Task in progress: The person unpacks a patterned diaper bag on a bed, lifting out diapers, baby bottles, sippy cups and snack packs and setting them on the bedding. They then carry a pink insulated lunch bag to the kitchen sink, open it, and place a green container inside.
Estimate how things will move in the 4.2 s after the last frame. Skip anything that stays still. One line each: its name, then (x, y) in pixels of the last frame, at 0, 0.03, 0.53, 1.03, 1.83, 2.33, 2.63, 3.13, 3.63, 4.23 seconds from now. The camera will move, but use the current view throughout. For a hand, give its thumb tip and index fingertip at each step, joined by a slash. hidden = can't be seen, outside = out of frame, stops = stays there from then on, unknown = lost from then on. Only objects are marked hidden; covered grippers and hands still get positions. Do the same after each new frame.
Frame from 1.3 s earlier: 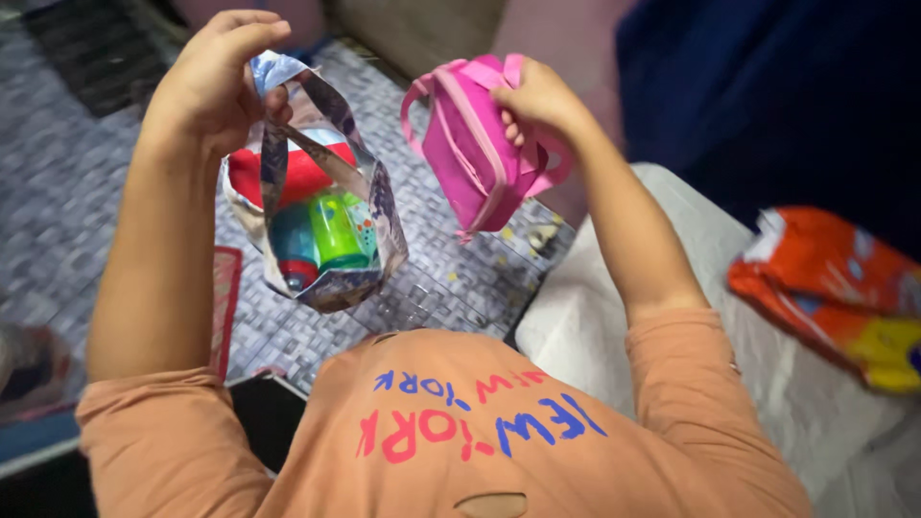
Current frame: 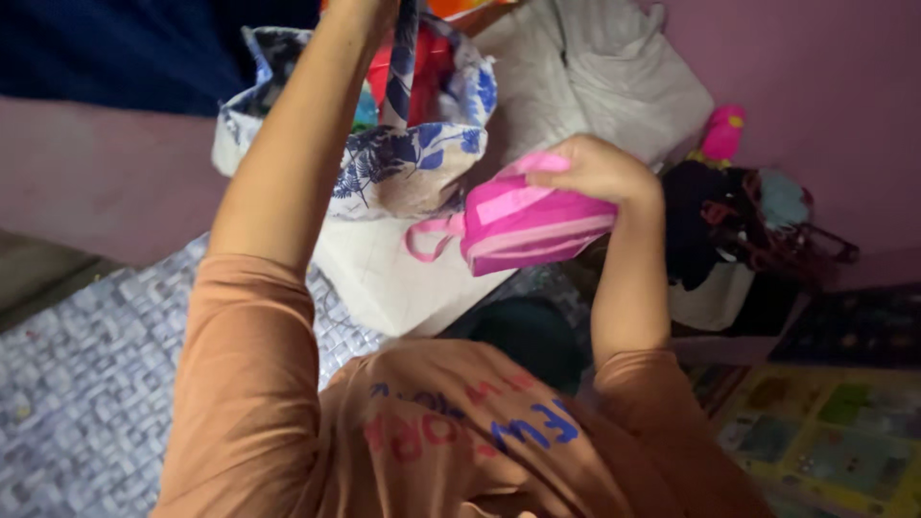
blue and white patterned tote bag: (377, 122) (376, 123) (392, 117) (374, 90) (374, 90) (374, 90) hidden hidden hidden hidden
pink insulated lunch bag: (535, 220) (537, 223) (509, 204) (404, 239) outside outside outside outside outside hidden
left hand: outside outside (399, 54)/(364, 1) (336, 218)/(316, 188) outside outside outside outside unknown
right hand: (533, 182)/(524, 174) (538, 187)/(527, 176) (528, 167)/(508, 153) (394, 89)/(357, 92) outside outside outside outside unknown

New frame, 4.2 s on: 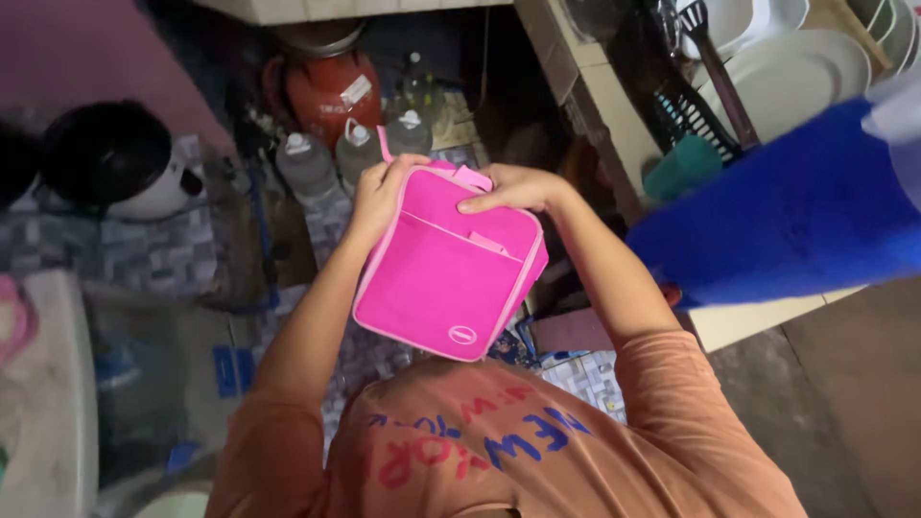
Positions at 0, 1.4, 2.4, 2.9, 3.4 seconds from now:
pink insulated lunch bag: (450, 262) outside outside outside outside
left hand: (406, 160)/(424, 163) outside outside outside outside
right hand: (464, 210)/(453, 200) outside outside outside outside

